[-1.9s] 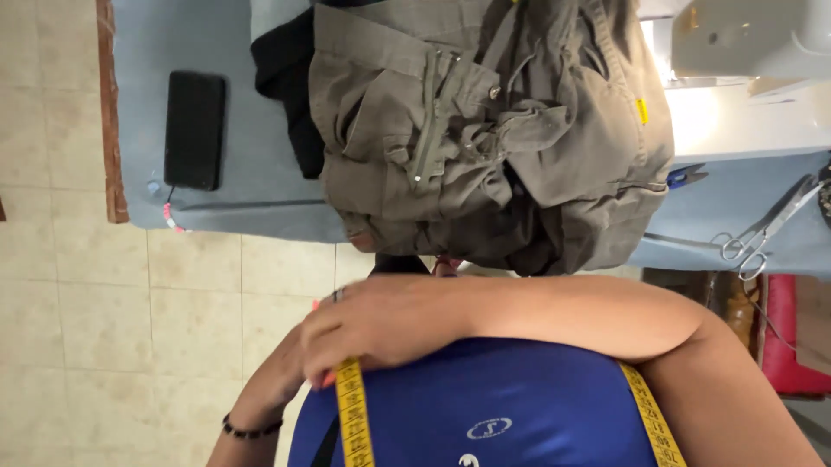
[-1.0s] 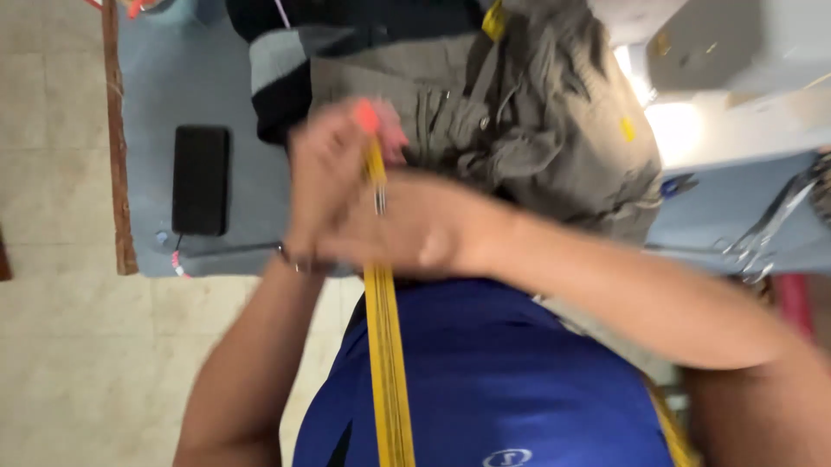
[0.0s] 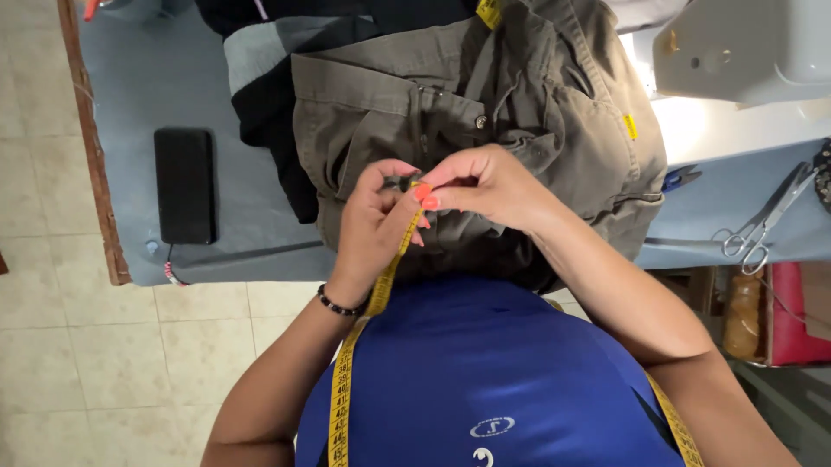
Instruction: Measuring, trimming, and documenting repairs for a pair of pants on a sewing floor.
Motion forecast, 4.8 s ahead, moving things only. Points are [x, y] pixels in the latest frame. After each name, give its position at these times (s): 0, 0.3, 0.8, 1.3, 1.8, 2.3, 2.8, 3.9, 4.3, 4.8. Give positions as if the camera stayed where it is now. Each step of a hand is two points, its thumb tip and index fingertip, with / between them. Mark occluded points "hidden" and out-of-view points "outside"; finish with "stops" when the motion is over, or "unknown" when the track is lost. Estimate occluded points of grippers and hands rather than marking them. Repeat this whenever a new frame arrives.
yellow measuring tape: [377, 301] [391, 283] [388, 270] [398, 288] [394, 290] [397, 290] [403, 288] [168, 194] stops
lilac pen: [261, 9] [261, 9] [261, 9] [261, 9] [261, 9] [261, 9] [261, 9] outside outside outside
left hand: [420, 190]/[411, 172] [402, 184]/[410, 171] [395, 212]/[401, 213] [398, 236]/[395, 217] [396, 238]/[375, 231] [395, 236]/[374, 233] [392, 236]/[373, 231] outside outside outside
right hand: [427, 200]/[416, 190] [419, 123]/[416, 126] [416, 90]/[416, 90] [418, 89]/[418, 89] [417, 91]/[419, 91] [416, 90]/[420, 92] [416, 87]/[418, 90] outside outside outside

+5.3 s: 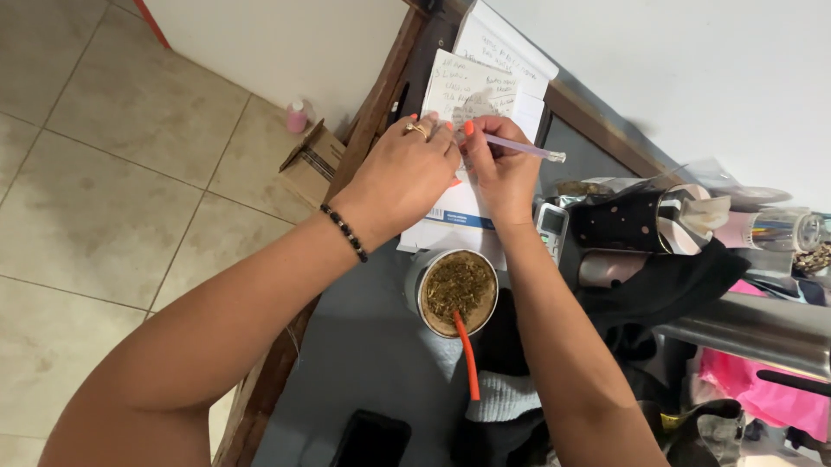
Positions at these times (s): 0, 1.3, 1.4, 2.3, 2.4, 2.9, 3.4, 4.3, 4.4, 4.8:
lilac pen: [519, 147] [524, 144] [524, 144] [576, 163] [612, 224] [457, 350] stops
left hand: [454, 170]/[452, 145] [454, 172]/[452, 145] [455, 172]/[452, 144] [452, 176]/[452, 148] [448, 176]/[451, 146] [378, 368]/[377, 327] outside outside outside outside
right hand: [470, 124]/[469, 132] [482, 122]/[476, 129] [482, 122]/[477, 129] [550, 148]/[530, 157] [585, 260]/[558, 281] outside outside outside outside outside

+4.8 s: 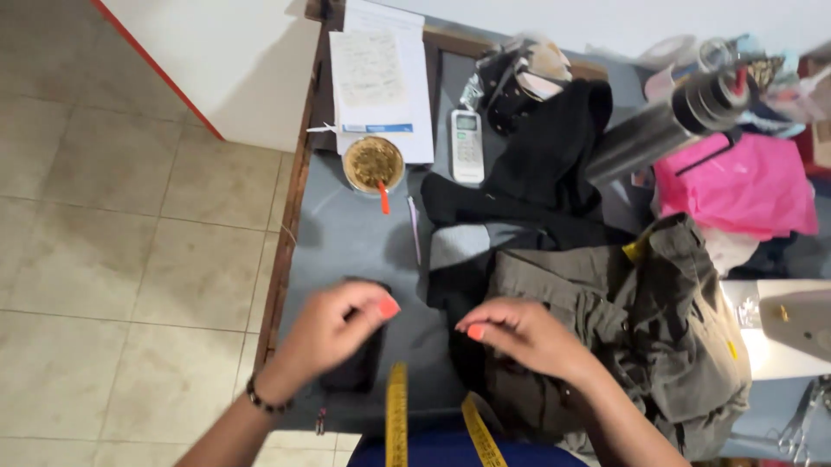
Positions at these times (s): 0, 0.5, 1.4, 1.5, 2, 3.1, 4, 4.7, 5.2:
lilac pen: [415, 230] [413, 228] [401, 54] [400, 61] [402, 76] [405, 76] [410, 73] stops
left hand: [386, 312]/[391, 298] [326, 112]/[335, 100] [354, 111]/[353, 93] stops
right hand: [472, 328]/[460, 325] [409, 234]/[425, 234] [362, 53]/[367, 55] [361, 60]/[367, 64] [365, 72]/[368, 77] [369, 76]/[372, 80] stops

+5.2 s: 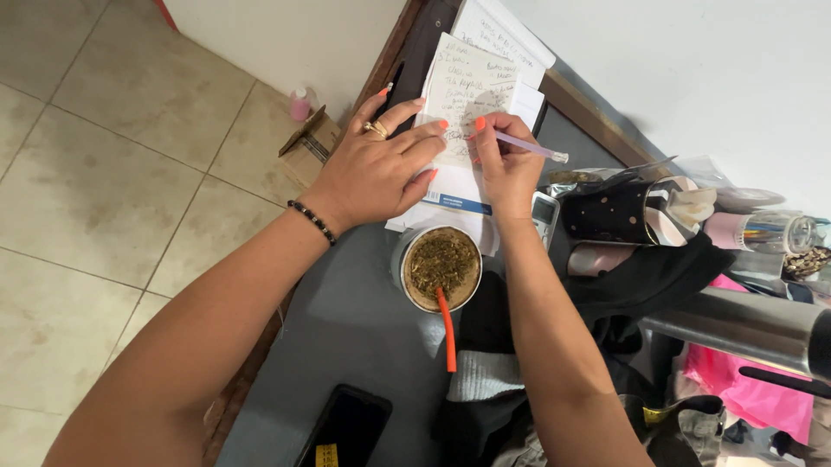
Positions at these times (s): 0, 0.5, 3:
lilac pen: [525, 145] [525, 146] outside
left hand: [434, 170]/[440, 142] [434, 169]/[441, 141] outside
right hand: [478, 119]/[478, 127] [482, 119]/[479, 126] outside

